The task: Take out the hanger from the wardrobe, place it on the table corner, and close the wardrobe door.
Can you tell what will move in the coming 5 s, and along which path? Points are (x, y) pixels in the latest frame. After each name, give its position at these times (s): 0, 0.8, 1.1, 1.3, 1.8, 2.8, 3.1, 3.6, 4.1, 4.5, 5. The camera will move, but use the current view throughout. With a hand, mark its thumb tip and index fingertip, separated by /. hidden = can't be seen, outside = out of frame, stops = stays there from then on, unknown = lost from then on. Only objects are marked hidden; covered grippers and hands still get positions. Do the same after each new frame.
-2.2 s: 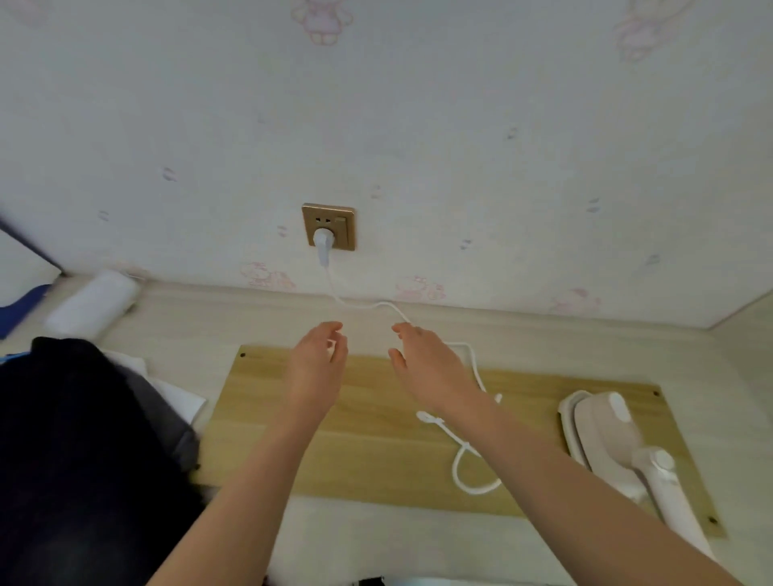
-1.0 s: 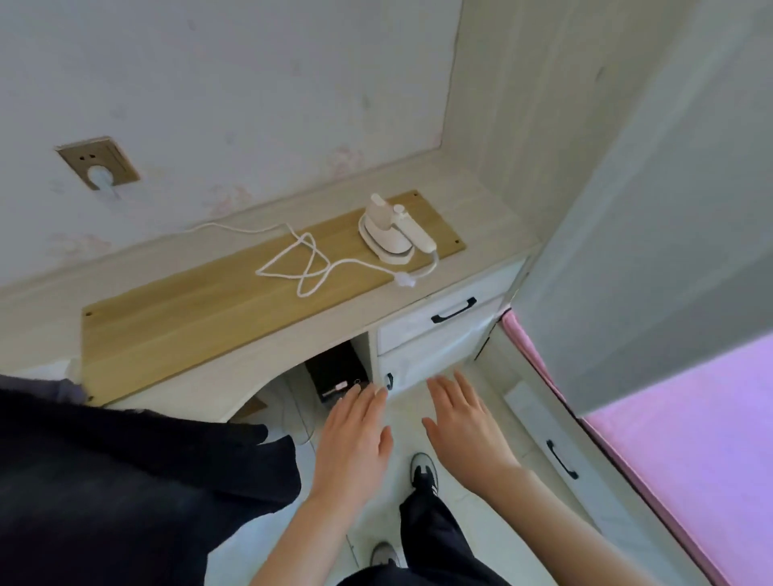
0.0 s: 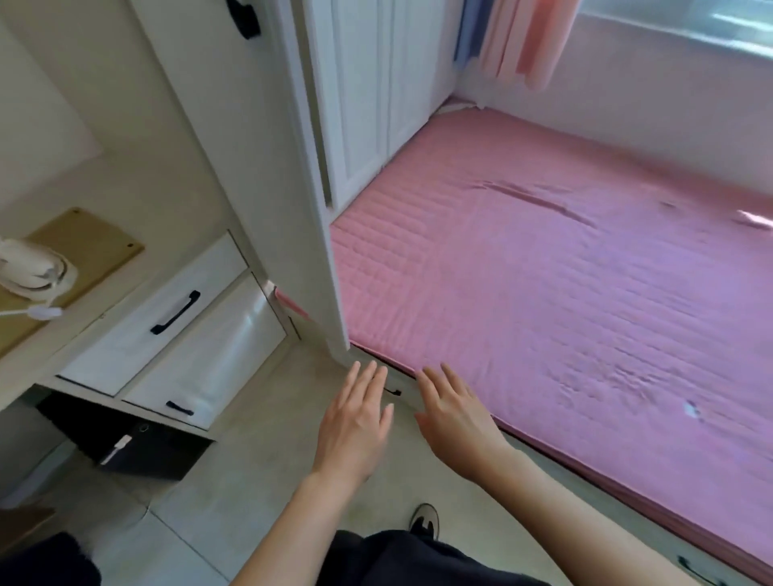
left hand: (391, 398)/(382, 359) (434, 236)/(429, 212) (417, 190)/(408, 169) (394, 176)/(382, 155) (320, 115)/(299, 95) outside outside outside outside outside outside
right hand: (423, 430)/(427, 383) (458, 245)/(461, 218) (440, 205)/(442, 181) (421, 183)/(417, 161) (351, 95)/(335, 73) outside outside outside outside outside outside

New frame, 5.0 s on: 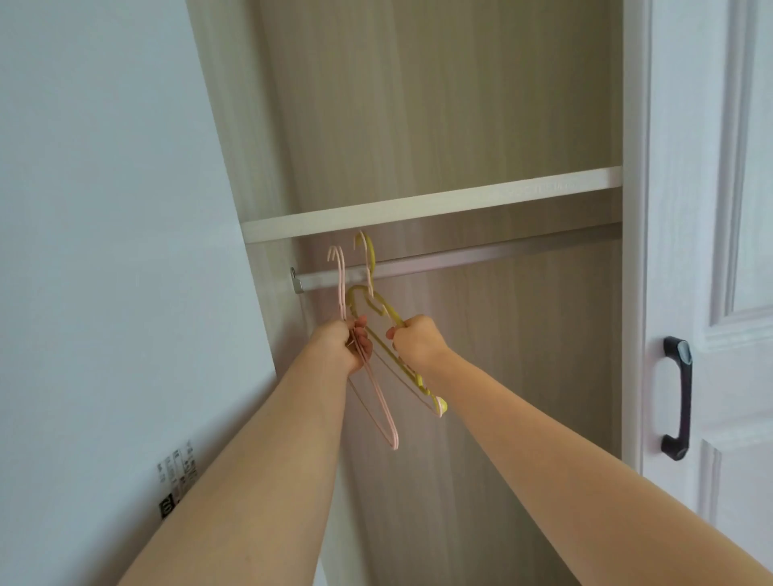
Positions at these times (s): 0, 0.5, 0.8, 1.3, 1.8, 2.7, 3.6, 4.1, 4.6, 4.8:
bunch of pink and yellow hangers: (377, 344) (419, 385) (469, 477) outside outside hidden hidden hidden hidden hidden
left hand: (353, 328)/(362, 320) (403, 365)/(412, 360) (467, 483)/(473, 478) outside outside unknown
right hand: (397, 335)/(391, 338) (451, 386)/(438, 395) (532, 527)/(515, 549) outside unknown

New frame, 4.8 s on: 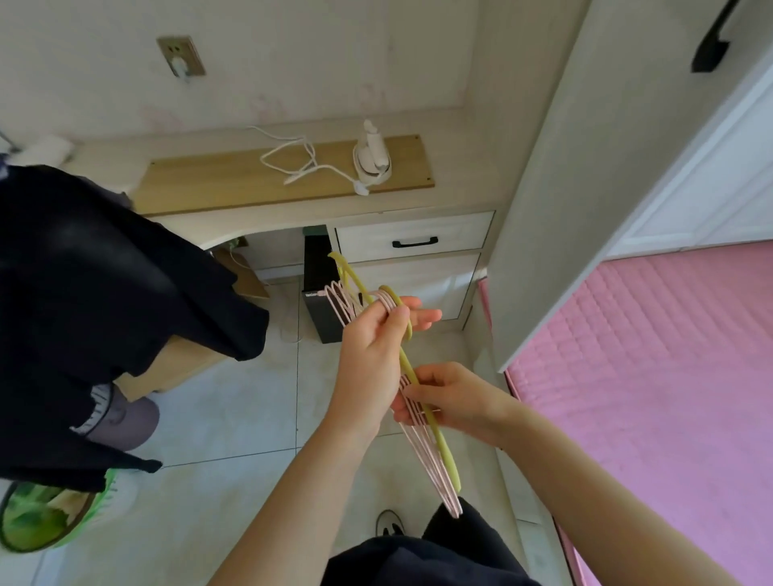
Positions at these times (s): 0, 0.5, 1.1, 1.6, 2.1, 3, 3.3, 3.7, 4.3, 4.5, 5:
bunch of pink and yellow hangers: (405, 377) (423, 246) (447, 152) (437, 126) (445, 126) (450, 148) (459, 155) (463, 160) (463, 162) (462, 164) (462, 152)
left hand: (402, 307)/(426, 306) (423, 168)/(440, 168) (445, 85)/(461, 92) (415, 78)/(427, 77) (416, 92)/(426, 93) (412, 131)/(419, 127) (415, 147)/(420, 143) (419, 173)/(427, 160) (416, 171)/(423, 164) (419, 175)/(425, 166) (424, 162)/(428, 145)
right hand: (405, 393)/(393, 398) (423, 258)/(413, 264) (451, 169)/(441, 170) (440, 147)/(433, 150) (450, 142)/(445, 148) (450, 160)/(447, 166) (463, 161)/(458, 165) (460, 162)/(458, 169) stops

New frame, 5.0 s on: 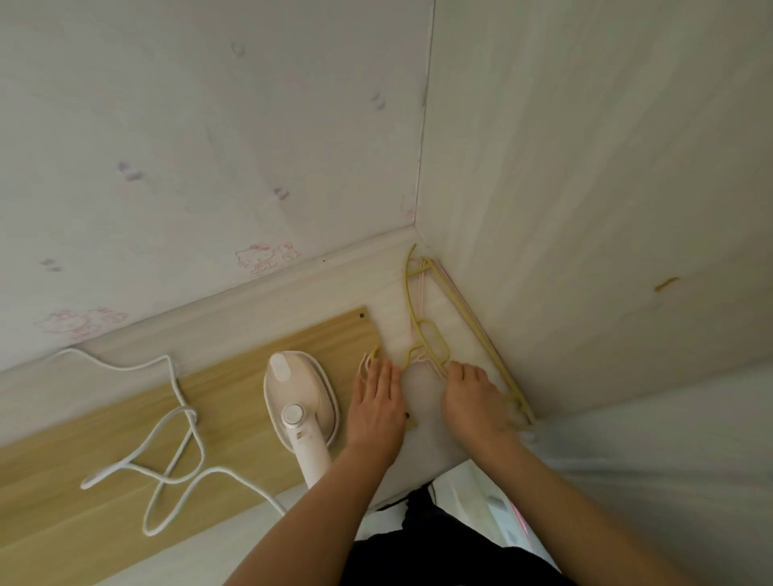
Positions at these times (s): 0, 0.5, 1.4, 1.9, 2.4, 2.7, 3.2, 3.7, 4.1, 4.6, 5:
bunch of pink and yellow hangers: (443, 338) (455, 362) stops
white wardrobe door with black handle: (682, 477) (682, 477) (682, 477) (682, 477) (682, 477) outside outside outside (723, 170) (699, 123) (641, 105)
left hand: (396, 400)/(392, 358) (398, 480)/(408, 422) outside outside unknown
right hand: (459, 395)/(458, 390) (453, 497)/(472, 449) outside outside unknown

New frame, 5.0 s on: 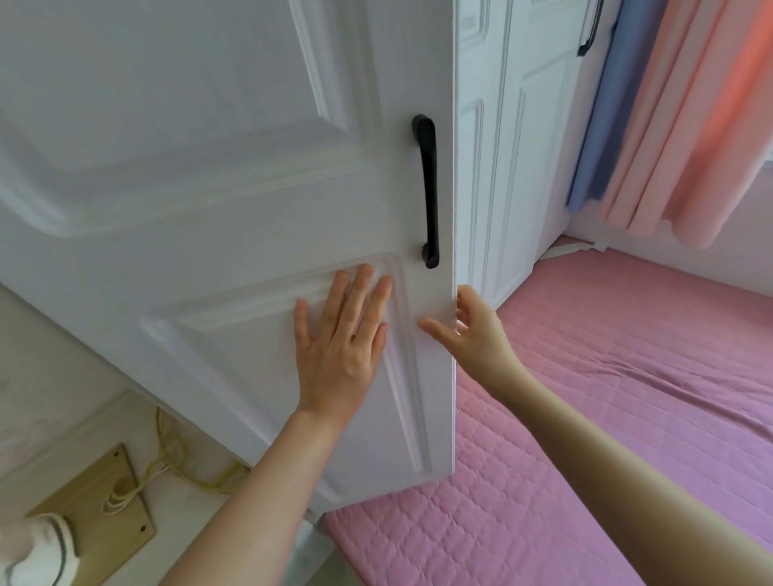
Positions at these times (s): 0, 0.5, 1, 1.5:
white wardrobe door with black handle: (254, 236) (234, 215) (207, 219) (195, 217)
left hand: (379, 318)/(376, 277) (350, 279)/(350, 239) (330, 265)/(327, 226) (327, 259)/(323, 220)
right hand: (420, 320)/(437, 311) (380, 274)/(408, 239) (348, 303)/(362, 250) (331, 296)/(353, 247)

